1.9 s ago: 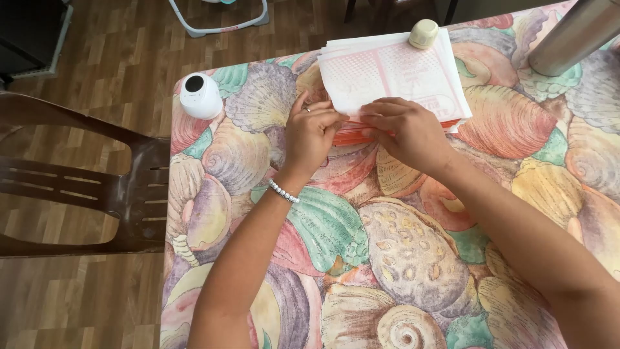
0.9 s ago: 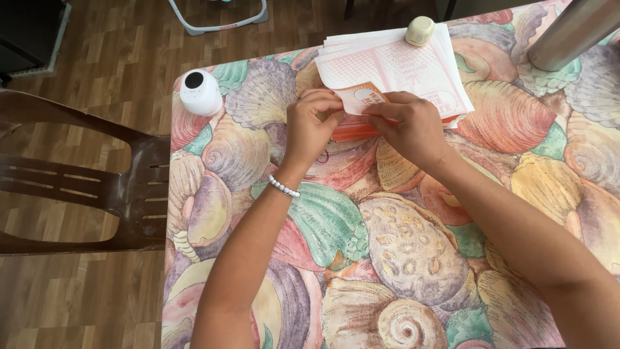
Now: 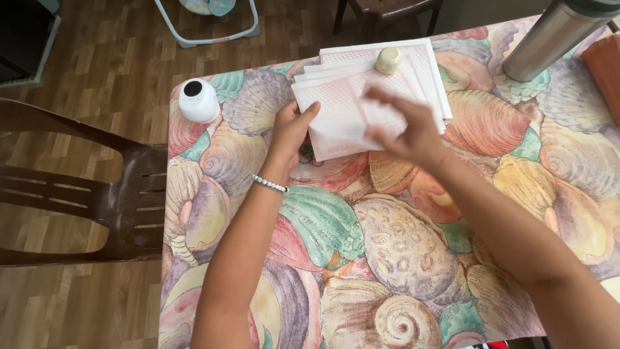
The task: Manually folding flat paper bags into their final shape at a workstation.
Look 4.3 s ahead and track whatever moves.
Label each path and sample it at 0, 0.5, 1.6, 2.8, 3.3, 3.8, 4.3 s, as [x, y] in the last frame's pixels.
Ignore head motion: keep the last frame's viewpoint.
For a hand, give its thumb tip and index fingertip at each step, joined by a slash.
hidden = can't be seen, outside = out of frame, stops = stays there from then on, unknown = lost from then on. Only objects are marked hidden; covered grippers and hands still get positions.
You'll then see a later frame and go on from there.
bunch of printed Waffle Haus paper sheets: [363, 109] [354, 120] [395, 131] [402, 129] [403, 127] [404, 126] [407, 124]
small cream-colored bottle: [388, 60] [422, 41] stops
left hand: [319, 101]/[316, 101] [301, 116]/[300, 116] [328, 126]/[327, 124] [336, 142]/[341, 141] [343, 137]/[345, 131] [344, 138]/[350, 135] [344, 142]/[345, 123]
right hand: [365, 131]/[368, 93] [413, 42]/[420, 12] [435, 142]/[454, 112] [443, 138]/[456, 123] [443, 136]/[457, 119] [444, 139]/[455, 125] [450, 131]/[539, 74]

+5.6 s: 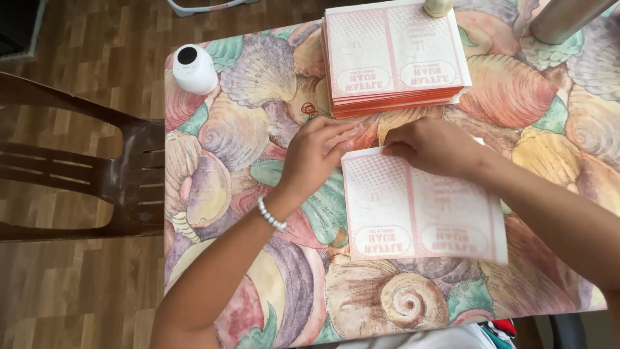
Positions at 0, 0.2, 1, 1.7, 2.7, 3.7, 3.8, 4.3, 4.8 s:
left hand: [353, 144]/[354, 127] [352, 157]/[358, 150] [351, 157]/[353, 157] [354, 160]/[360, 159] [357, 160]/[357, 164] [368, 180]/[372, 158] [368, 180]/[374, 158] [372, 175]/[381, 157] [371, 172]/[396, 151]
right hand: [392, 147]/[390, 147] [389, 150]/[390, 149] [399, 150]/[400, 154] [396, 162]/[404, 164] [396, 164]/[394, 162] [420, 156]/[419, 158] [430, 156]/[429, 156] [461, 152]/[453, 155] [461, 158]/[448, 153]

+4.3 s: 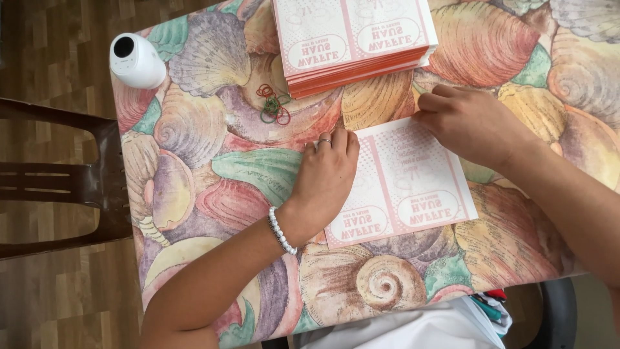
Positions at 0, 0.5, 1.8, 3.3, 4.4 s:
bunch of printed Waffle Haus paper sheets: [388, 177] [390, 178] [390, 176] [388, 180] [444, 133]
left hand: [340, 156]/[347, 135] [340, 152]/[364, 126] [350, 147]/[373, 126] [324, 158]/[334, 139] [395, 134]/[389, 133]
right hand: [435, 119]/[427, 124] [437, 126]/[422, 122] [462, 109]/[447, 109] [393, 143]/[384, 139] outside/[561, 14]

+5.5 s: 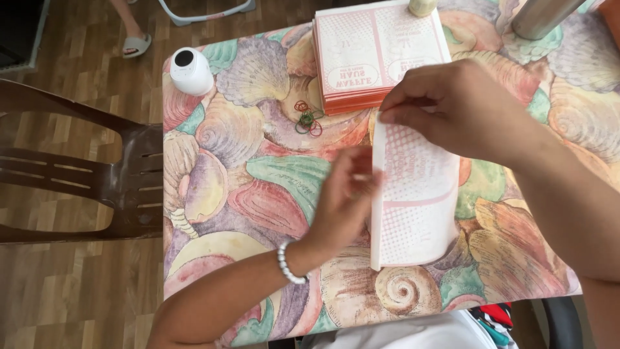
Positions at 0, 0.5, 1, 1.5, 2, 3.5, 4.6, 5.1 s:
bunch of printed Waffle Haus paper sheets: [415, 189] [411, 206] stops
left hand: [384, 175]/[381, 153] [357, 179]/[353, 166] [355, 178]/[351, 158] [355, 178]/[354, 159] [354, 179]/[355, 155] [361, 176]/[380, 145] [368, 171]/[388, 151] [367, 170]/[386, 151]
right hand: [386, 118]/[386, 114] [355, 151]/[354, 145] [356, 153]/[356, 150] [371, 159]/[369, 158] [378, 160]/[383, 164] [422, 149]/[417, 153] [422, 155]/[410, 154] [457, 156]/[441, 148]

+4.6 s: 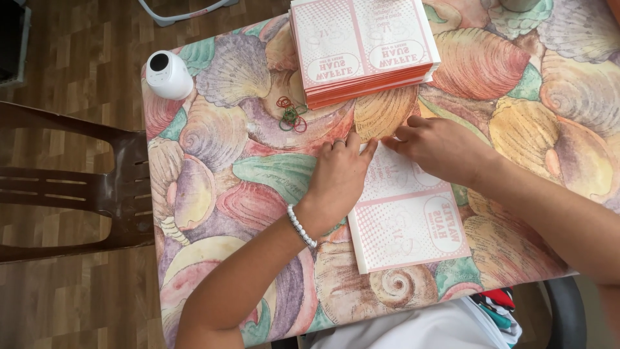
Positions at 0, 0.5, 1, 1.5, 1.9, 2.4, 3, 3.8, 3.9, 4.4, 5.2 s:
bunch of printed Waffle Haus paper sheets: [403, 196] [405, 199] [402, 196] [403, 196] [403, 196] [422, 145] [420, 160] [400, 164] [405, 155] [413, 152] [408, 162]
left hand: [355, 164]/[373, 143] [353, 164]/[372, 143] [339, 162]/[345, 155] [338, 163]/[343, 157] [353, 159]/[347, 150] [365, 148]/[366, 132] [356, 138]/[357, 112] [389, 158]/[366, 106] [387, 155]/[353, 104] [378, 153]/[382, 135] [370, 147]/[373, 135]
right hand: [408, 144]/[395, 144] [444, 142]/[428, 136] [432, 146]/[429, 145] [402, 150]/[397, 150] [440, 136]/[429, 135] [447, 129]/[449, 113] [457, 140]/[451, 135] [401, 161]/[397, 97] [414, 154]/[418, 106] [421, 153]/[435, 127] [415, 161]/[424, 136]

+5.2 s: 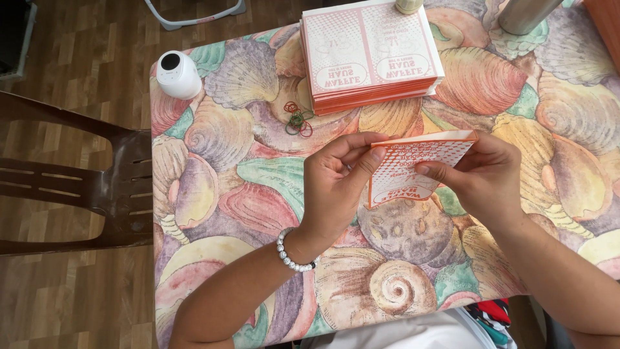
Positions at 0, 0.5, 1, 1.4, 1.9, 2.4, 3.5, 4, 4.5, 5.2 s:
bunch of printed Waffle Haus paper sheets: [415, 168] [413, 171] [398, 176] [391, 185] [414, 175] [416, 174] [410, 146] [412, 156] stops
left hand: [380, 151]/[383, 140] [382, 153]/[384, 139] [383, 156]/[393, 150] [378, 153]/[383, 152] [381, 157]/[382, 155] [389, 156]/[391, 152] [357, 159]/[357, 149] [379, 171]/[385, 144] stops
right hand: [420, 168]/[430, 144] [420, 172]/[429, 148] [429, 204]/[439, 177] [419, 226]/[419, 185] [462, 182]/[462, 147] [469, 158]/[473, 157] [386, 167]/[395, 170] [407, 188]/[402, 183] [454, 186]/[432, 181] [452, 139]/[449, 133]

